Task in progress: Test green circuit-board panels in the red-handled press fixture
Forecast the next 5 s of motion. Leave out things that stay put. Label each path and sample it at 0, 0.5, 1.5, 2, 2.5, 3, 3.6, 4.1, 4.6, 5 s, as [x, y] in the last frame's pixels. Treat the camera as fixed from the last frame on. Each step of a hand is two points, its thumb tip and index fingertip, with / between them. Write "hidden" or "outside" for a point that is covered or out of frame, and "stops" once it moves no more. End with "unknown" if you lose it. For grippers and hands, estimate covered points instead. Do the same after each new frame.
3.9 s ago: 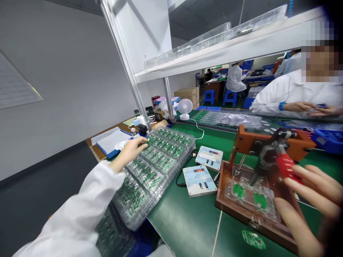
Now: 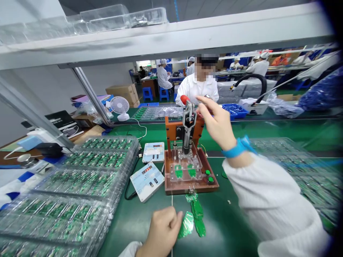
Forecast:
green oval circuit board: [192, 171] [192, 172] outside outside hidden hidden hidden hidden hidden hidden
green oval circuit board: [197, 210] [197, 210] hidden hidden hidden [199, 212] [199, 211] [208, 205] [217, 214] [219, 220]
left hand: [176, 211]/[168, 229] [178, 170]/[178, 163] unknown
right hand: [200, 104]/[195, 100] [193, 167]/[189, 164] outside outside [313, 236]/[300, 225] [204, 216]/[198, 206] [198, 218]/[195, 201] [214, 209]/[205, 201] [213, 216]/[208, 204] [213, 226]/[208, 213]

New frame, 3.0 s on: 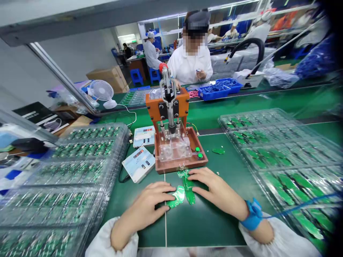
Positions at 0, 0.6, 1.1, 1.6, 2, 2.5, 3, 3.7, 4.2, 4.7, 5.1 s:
red press lever handle: [163, 68] [163, 68] [163, 68] [163, 68] [163, 68] [163, 68] [163, 68] [163, 68] [158, 46] [157, 104] [167, 119]
green oval circuit board: [174, 201] [175, 202] [176, 202] [176, 203] [176, 201] [168, 154] stops
green oval circuit board: [188, 185] [188, 184] [196, 178] [204, 185] [205, 190] [183, 152] [180, 153] [173, 151] stops
left hand: [167, 205]/[175, 202] [172, 212]/[178, 204] [174, 213]/[178, 204] [175, 213]/[178, 205] [176, 213]/[179, 206] [169, 158]/[169, 154] [170, 157]/[170, 154] [177, 165]/[178, 165] [194, 187]/[196, 180] stops
right hand: [193, 188]/[188, 181] [188, 190]/[185, 176] [203, 181]/[194, 175] [202, 186]/[197, 178] [202, 194]/[197, 185] [182, 155]/[181, 147] [181, 157]/[178, 148] [198, 120]/[195, 117] [159, 34]/[145, 40] [174, 116]/[148, 96] [178, 139]/[159, 131]

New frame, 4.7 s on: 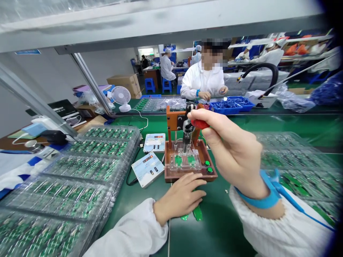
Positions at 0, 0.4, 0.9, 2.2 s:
red press lever handle: [200, 122] [193, 132] [194, 134] [196, 131]
left hand: [202, 199]/[206, 195] [203, 199]/[206, 195] [202, 198]/[207, 197] [155, 171]/[160, 148]
right hand: [204, 131]/[189, 114] [198, 151]/[186, 142] [195, 153]/[192, 138] [198, 152]/[195, 139]

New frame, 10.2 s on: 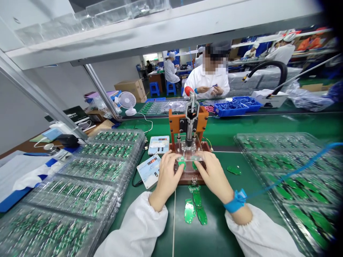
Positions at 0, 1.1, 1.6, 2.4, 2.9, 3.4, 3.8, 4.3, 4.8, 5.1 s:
red press lever handle: [189, 91] [189, 91] [189, 91] [189, 91] [189, 91] [189, 91] [189, 91] [189, 91] [193, 89] [197, 86]
green oval circuit board: [195, 165] outside outside hidden hidden hidden hidden hidden hidden hidden
green oval circuit board: [189, 211] hidden hidden [193, 209] [191, 210] [186, 195] [183, 165] stops
green oval circuit board: [195, 188] [195, 188] [195, 188] [195, 188] [195, 189] [203, 187] [197, 165] stops
right hand: [196, 161]/[194, 158] outside outside [226, 211]/[219, 206] [198, 206]/[194, 195] [203, 194]/[199, 184] [196, 167]/[191, 160] [198, 165]/[197, 162] unknown

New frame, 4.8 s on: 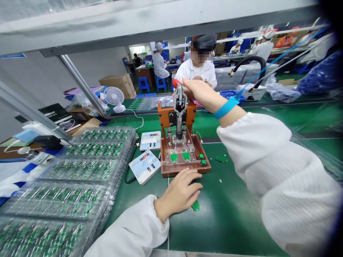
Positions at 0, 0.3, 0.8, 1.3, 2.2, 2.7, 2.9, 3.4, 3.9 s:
red press lever handle: [179, 79] [182, 76] [187, 124] [182, 129] [183, 126] stops
left hand: [199, 191]/[202, 189] [199, 192]/[202, 190] [200, 193]/[203, 192] [202, 194]/[204, 193] [151, 169]/[153, 145] [152, 169]/[154, 145] [152, 169]/[156, 146] [147, 170]/[151, 145] [147, 171]/[150, 146]

